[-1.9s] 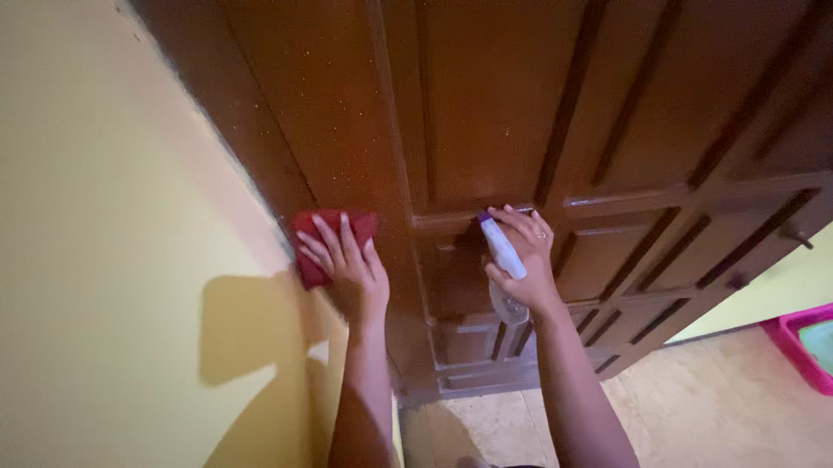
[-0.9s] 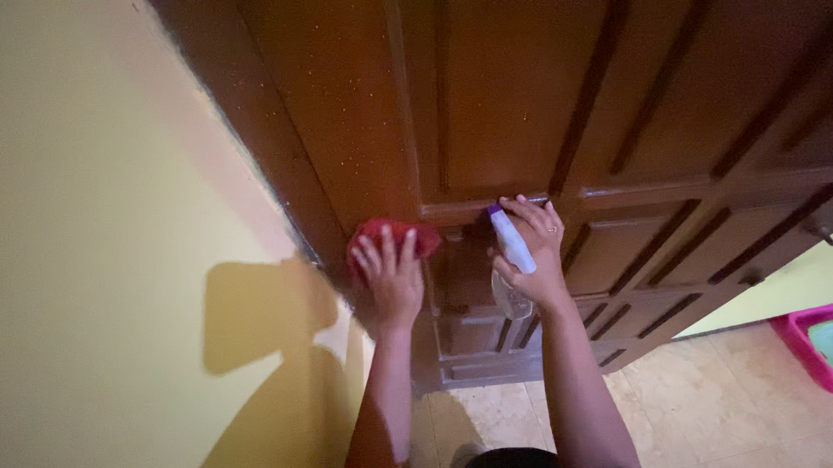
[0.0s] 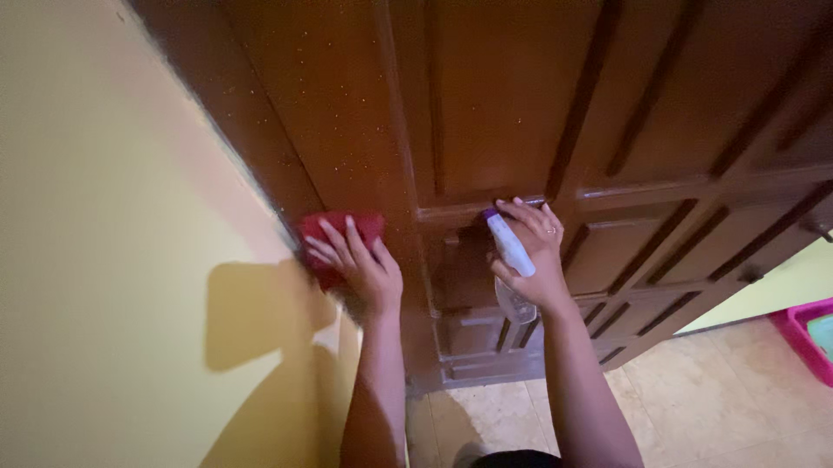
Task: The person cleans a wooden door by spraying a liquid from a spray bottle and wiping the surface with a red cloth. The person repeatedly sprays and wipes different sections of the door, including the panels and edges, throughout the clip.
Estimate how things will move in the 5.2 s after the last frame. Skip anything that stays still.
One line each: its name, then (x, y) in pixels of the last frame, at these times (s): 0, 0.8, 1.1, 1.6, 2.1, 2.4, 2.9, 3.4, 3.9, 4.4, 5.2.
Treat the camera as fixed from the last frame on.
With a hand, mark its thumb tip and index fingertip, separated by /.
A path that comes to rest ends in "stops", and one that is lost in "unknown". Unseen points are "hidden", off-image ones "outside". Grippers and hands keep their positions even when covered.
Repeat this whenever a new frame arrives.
red cloth: (340, 243) (346, 207) (360, 238) (388, 224) (369, 187) (361, 222) (375, 227) (386, 205) (376, 192) (336, 210) (384, 208)
left hand: (376, 237)/(350, 217) (388, 213)/(367, 186) (392, 241)/(374, 215) (419, 238)/(417, 209) (406, 200)/(397, 168) (392, 224)/(380, 197) (404, 235)/(396, 209) (414, 220)/(416, 190) (413, 210)/(405, 178) (382, 210)/(359, 182) (417, 221)/(410, 191)

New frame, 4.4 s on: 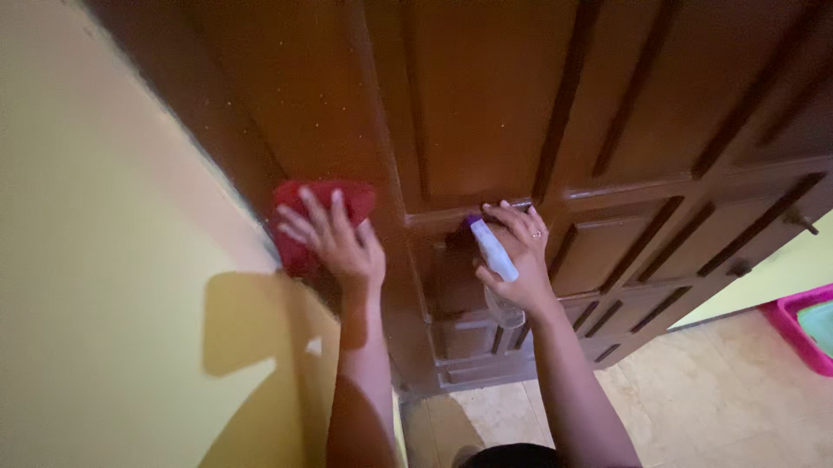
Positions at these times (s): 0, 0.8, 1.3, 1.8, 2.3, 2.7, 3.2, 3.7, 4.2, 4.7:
red cloth: (319, 218) (367, 214) (348, 202) (336, 207) (308, 236) (363, 245) (355, 213) (355, 206) (457, 231) (425, 235)
clear spray bottle with purple nozzle: (498, 269) (498, 269) (497, 270) (497, 269) (497, 270) (498, 269) (499, 270) (501, 271) (527, 274) (545, 278)
left hand: (365, 216)/(339, 189) (401, 226)/(392, 197) (386, 211)/(369, 181) (378, 210)/(355, 182) (348, 235)/(320, 211) (392, 256)/(381, 230) (389, 227)/(374, 200) (395, 217)/(377, 190) (488, 237)/(490, 209) (430, 253)/(423, 227)
right hand: (479, 267)/(479, 226) (479, 266)/(478, 228) (478, 269)/(477, 227) (480, 269)/(477, 229) (479, 270)/(474, 229) (478, 268)/(475, 229) (480, 268)/(479, 228) (484, 269)/(481, 231) (509, 270)/(523, 222) (532, 272)/(541, 239)

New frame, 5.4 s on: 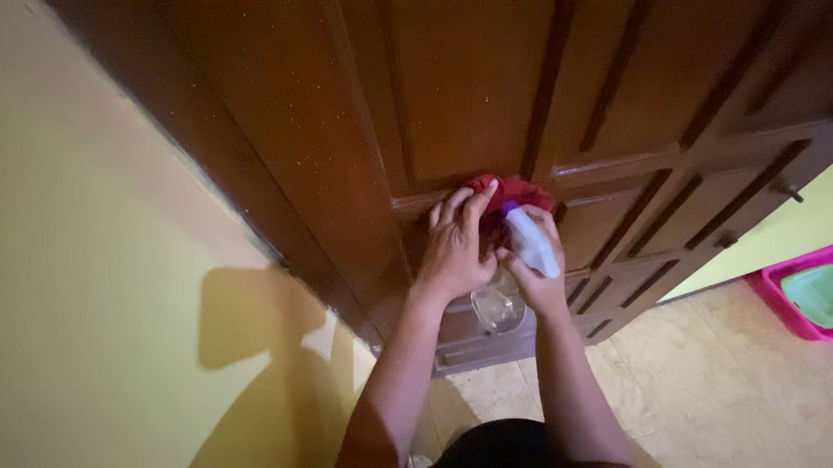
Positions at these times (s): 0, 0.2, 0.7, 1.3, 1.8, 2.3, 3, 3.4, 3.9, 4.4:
red cloth: (505, 200) (498, 200) (503, 205) (508, 214) (523, 202) (442, 231) (495, 245) (578, 190) (575, 193) (559, 214)
clear spray bottle with purple nozzle: (515, 264) (505, 255) (477, 248) (412, 262) (397, 268) (384, 276) (407, 277) (463, 275) (491, 270) (477, 283)
left hand: (495, 250)/(488, 186) (495, 285)/(487, 202) (498, 259)/(463, 206) (431, 253)/(399, 219) (417, 260)/(388, 226) (401, 277)/(385, 237) (424, 275)/(408, 237) (484, 273)/(475, 232) (510, 272)/(506, 227) (500, 279)/(495, 241)
right hand: (500, 256)/(512, 220) (484, 246)/(496, 210) (480, 271)/(488, 205) (504, 216)/(508, 182) (513, 224)/(511, 187) (438, 255)/(425, 229) (496, 251)/(494, 223) (569, 214)/(568, 186) (566, 211)/(566, 190) (544, 234)/(550, 213)

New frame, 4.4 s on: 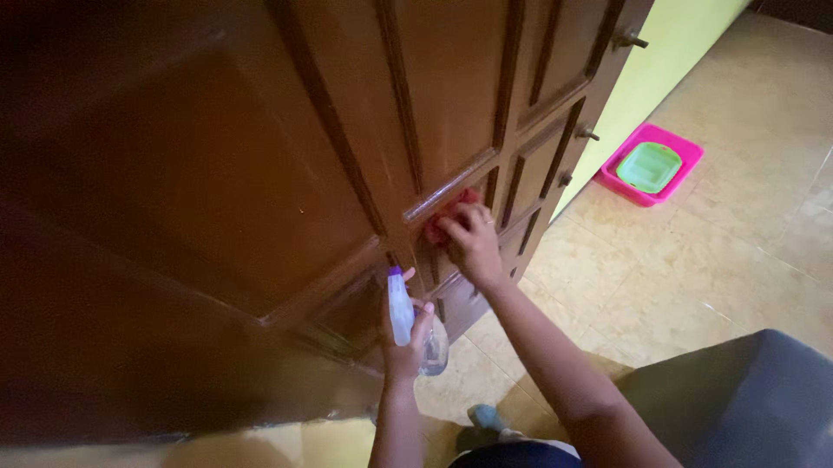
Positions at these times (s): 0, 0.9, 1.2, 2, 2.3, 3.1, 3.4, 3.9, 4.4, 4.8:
red cloth: (449, 218) (514, 150) (503, 148) (455, 168) (418, 195) (447, 213) (474, 227) (513, 157) (529, 153) (555, 135)
clear spray bottle with purple nozzle: (411, 321) (423, 309) (418, 304) (397, 317) (383, 321) (413, 318) (422, 319) (422, 318) (486, 260) (513, 223)
left hand: (429, 307)/(407, 273) (446, 296)/(425, 260) (442, 291)/(418, 256) (416, 302)/(385, 265) (402, 301)/(367, 266) (430, 305)/(402, 281) (441, 310)/(412, 285) (440, 302)/(423, 280) (504, 249)/(488, 224) (525, 213)/(509, 186)
right hand: (447, 241)/(442, 222) (505, 171)/(505, 144) (491, 161)/(495, 134) (451, 197)/(439, 167) (414, 222)/(402, 191) (458, 229)/(440, 197) (472, 213)/(462, 192) (504, 178)/(494, 155) (534, 179)/(528, 151) (559, 150)/(554, 124)

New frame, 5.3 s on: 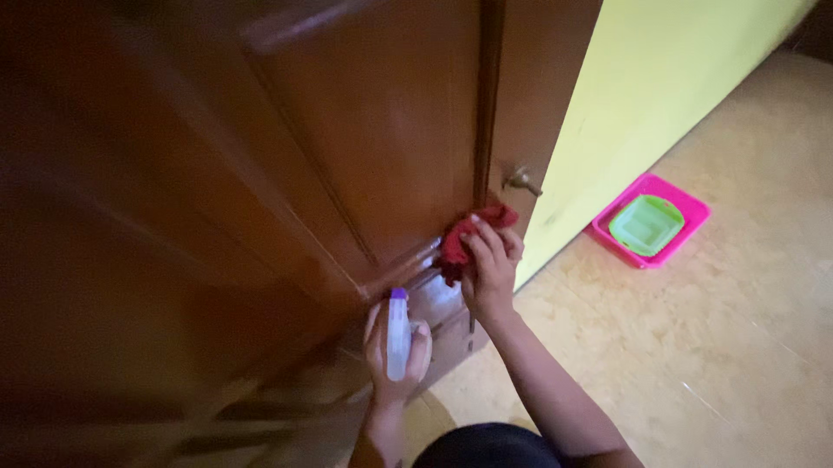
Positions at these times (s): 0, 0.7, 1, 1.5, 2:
red cloth: (470, 239) (412, 296) (397, 315) (360, 332) (343, 342)
clear spray bottle with purple nozzle: (402, 342) (378, 378) (363, 401) (325, 424) (300, 452)
left hand: (423, 329)/(409, 307) (397, 367)/(381, 343) (382, 387)/(365, 364) (344, 414)/(327, 389) (314, 443)/(301, 416)
right hand: (472, 259)/(466, 234) (423, 313)/(413, 296) (397, 344)/(387, 330) (363, 351)/(356, 338) (345, 369)/(332, 349)

